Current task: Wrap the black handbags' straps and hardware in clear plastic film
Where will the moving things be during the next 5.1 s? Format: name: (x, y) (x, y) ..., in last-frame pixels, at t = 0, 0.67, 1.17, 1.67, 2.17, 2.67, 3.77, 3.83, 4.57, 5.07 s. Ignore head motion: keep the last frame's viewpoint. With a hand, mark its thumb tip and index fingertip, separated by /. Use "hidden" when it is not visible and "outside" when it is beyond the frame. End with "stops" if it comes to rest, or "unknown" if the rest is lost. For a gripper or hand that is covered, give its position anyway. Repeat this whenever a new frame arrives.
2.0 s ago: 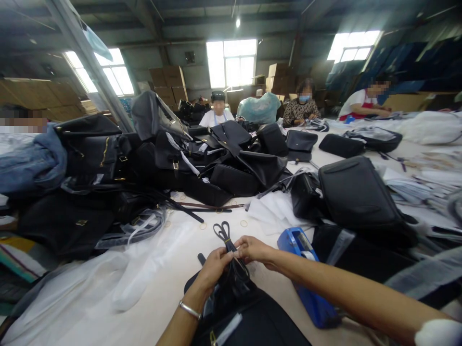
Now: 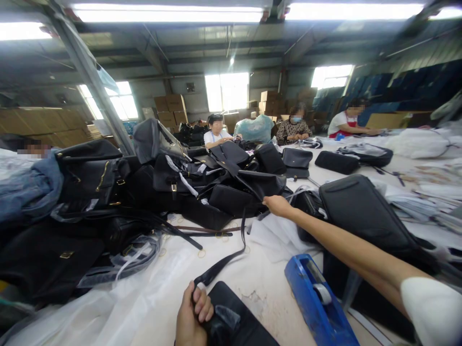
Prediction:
black backpack with gold zipper: (235, 327) outside outside outside outside outside outside outside outside outside
right hand: (261, 205)/(265, 207) outside outside unknown

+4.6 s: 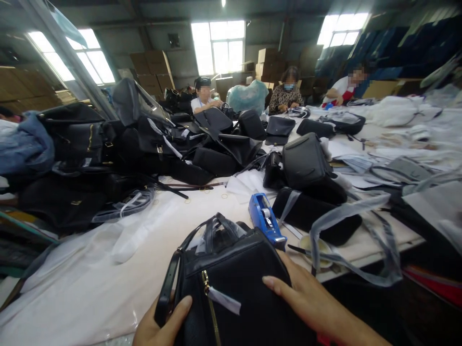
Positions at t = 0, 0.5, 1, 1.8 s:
black backpack with gold zipper: (235, 293) (229, 273) (223, 274) (226, 268)
left hand: (193, 293)/(189, 291) (203, 271)/(202, 273) unknown
right hand: (268, 276)/(264, 248) (269, 268)/(253, 249) (234, 267)/(224, 253) (199, 257)/(202, 258)

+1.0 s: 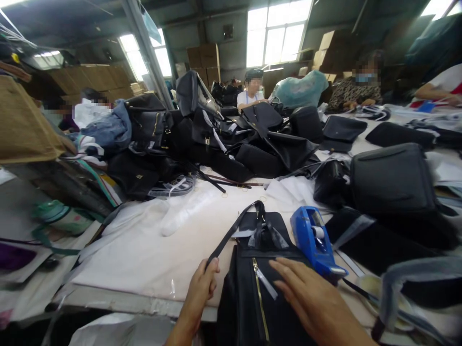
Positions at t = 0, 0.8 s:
right hand: (282, 285)/(271, 265) (240, 258)/(241, 259)

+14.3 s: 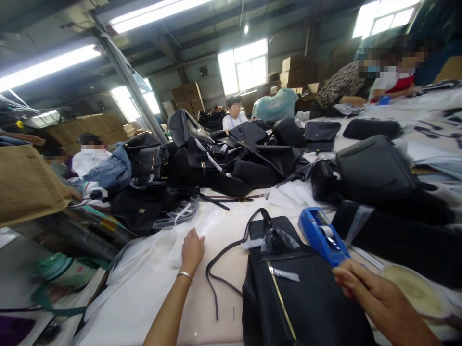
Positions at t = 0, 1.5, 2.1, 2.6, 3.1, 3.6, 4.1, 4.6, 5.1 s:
black backpack with gold zipper: (300, 298) (300, 298) (300, 298) (300, 298) (300, 298) (289, 298) (285, 291) (287, 295) (287, 299)
clear plastic film sleeve: (189, 240) (188, 242) (185, 278) (200, 309) (193, 324) (173, 324) (176, 311) (175, 316) (178, 316)
left hand: (202, 239)/(197, 232) (190, 248)/(189, 242) (189, 267)/(188, 271) (200, 320)/(205, 300) (200, 326)/(199, 331) (181, 315)/(180, 327) (187, 312)/(185, 318) (187, 316)/(185, 318) (190, 318)/(186, 321)
right hand: (327, 272)/(335, 289) (191, 236)/(198, 236) (187, 273)/(195, 271) outside (204, 309)/(210, 312) (199, 295)/(201, 292) (200, 289)/(198, 291) (199, 289)/(199, 293) (201, 291)/(202, 294)

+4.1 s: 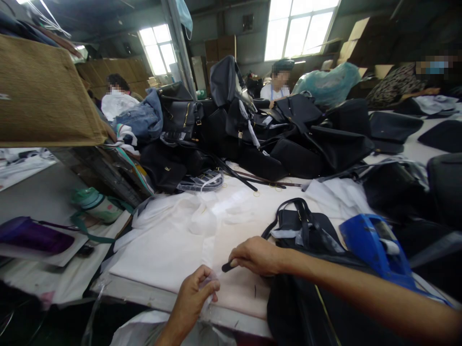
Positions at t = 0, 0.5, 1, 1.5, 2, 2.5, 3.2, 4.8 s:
black backpack with gold zipper: (325, 293) (328, 298) (328, 302) (329, 305) (331, 305) (330, 303) (331, 303) hidden
clear plastic film sleeve: (208, 277) (208, 281) (210, 282) (219, 284) (219, 284) (221, 283) (218, 283) hidden
left hand: (219, 281)/(216, 285) (220, 285)/(216, 285) (222, 288)/(216, 288) (228, 290)/(228, 283) (220, 279)/(226, 280) (221, 277)/(224, 283) (221, 275)/(221, 279) unknown
right hand: (236, 264)/(231, 264) (237, 265)/(233, 267) (239, 267)/(236, 269) (237, 267)/(234, 267) (239, 266)/(241, 267) (240, 267)/(240, 268) (240, 262)/(238, 262) unknown

